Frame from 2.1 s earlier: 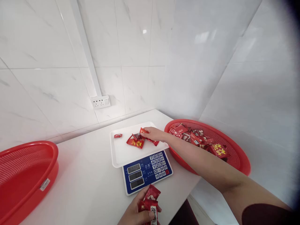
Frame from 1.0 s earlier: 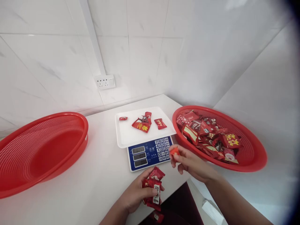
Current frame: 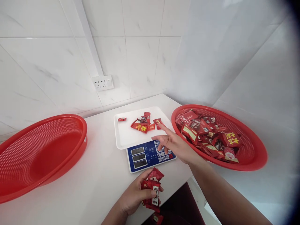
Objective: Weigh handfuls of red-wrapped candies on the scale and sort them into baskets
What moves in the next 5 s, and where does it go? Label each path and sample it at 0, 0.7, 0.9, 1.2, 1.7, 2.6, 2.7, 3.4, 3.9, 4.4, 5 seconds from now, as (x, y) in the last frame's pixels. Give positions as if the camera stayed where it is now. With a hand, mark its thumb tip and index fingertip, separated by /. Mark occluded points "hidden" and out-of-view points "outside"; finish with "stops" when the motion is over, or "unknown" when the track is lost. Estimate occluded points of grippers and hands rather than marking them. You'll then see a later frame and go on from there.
handful of red-wrapped candies: (153, 188) (150, 186) (152, 187) (154, 187) (156, 194) (153, 192) (153, 191) (153, 192) (152, 191) (150, 186) (150, 187)
small oblong red candy: (122, 119) (122, 119) (122, 119) (122, 119) (122, 119) (133, 120) (133, 121) hidden hidden (65, 160) (65, 160)
large red packet with yellow lettering: (140, 126) (140, 126) (140, 126) (140, 126) (140, 126) (143, 129) (145, 129) (68, 140) (74, 146) (79, 152) (79, 152)
pair of dark red and white candies: (145, 118) (145, 118) (145, 118) (145, 118) (145, 118) (145, 118) (145, 118) (145, 118) (145, 118) (150, 119) (112, 127)
red plastic basket: (41, 153) (41, 153) (41, 153) (41, 153) (41, 153) (41, 153) (41, 153) (39, 155) (76, 144) stops
left hand: (157, 194)/(156, 169) (154, 193)/(150, 175) (157, 192)/(153, 172) (159, 194)/(153, 172) (130, 147)/(131, 136) (139, 125)/(136, 120) (137, 126)/(135, 121) (70, 129)/(63, 128) (124, 117)/(120, 114) (156, 125)/(154, 123) (109, 114)/(110, 116)
right hand: (160, 137)/(157, 125) (157, 177)/(145, 164) (155, 175)/(143, 168) (157, 177)/(144, 171) (151, 183)/(148, 192) (151, 178)/(148, 190) stops

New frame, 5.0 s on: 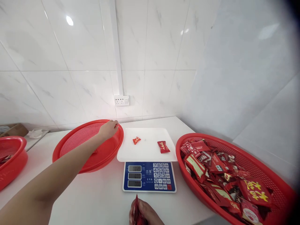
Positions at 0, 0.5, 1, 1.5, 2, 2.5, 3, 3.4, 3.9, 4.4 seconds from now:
handful of red-wrapped candies: (137, 211) (137, 209) (138, 210) (138, 211) (137, 211) (138, 213) (154, 158) (151, 150) (151, 147) (151, 147)
small orange-red candy: (136, 140) (148, 140) hidden hidden hidden (91, 141) stops
pair of dark red and white candies: (118, 138) (97, 137) stops
square red candy with white lettering: (163, 147) (163, 147) (153, 143) (145, 140) (122, 139) (101, 138) stops
left hand: (119, 126)/(120, 127) (147, 143)/(153, 139) (151, 141)/(154, 142) (148, 143)/(144, 139) (126, 137)/(123, 128) (102, 149)/(100, 139) (133, 208)/(142, 208) (135, 208)/(142, 209) (133, 204)/(140, 206) (134, 223)/(141, 221)

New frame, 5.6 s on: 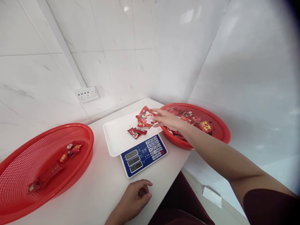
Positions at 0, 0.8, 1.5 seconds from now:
red packet with white pattern: (147, 117) (133, 125) (133, 125)
right hand: (153, 118)/(149, 111) (157, 175)/(155, 178) (157, 174)/(155, 176)

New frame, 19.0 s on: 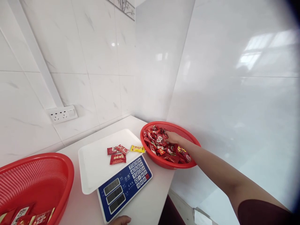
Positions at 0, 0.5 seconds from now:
right hand: (162, 135)/(162, 134) (169, 139)/(169, 138)

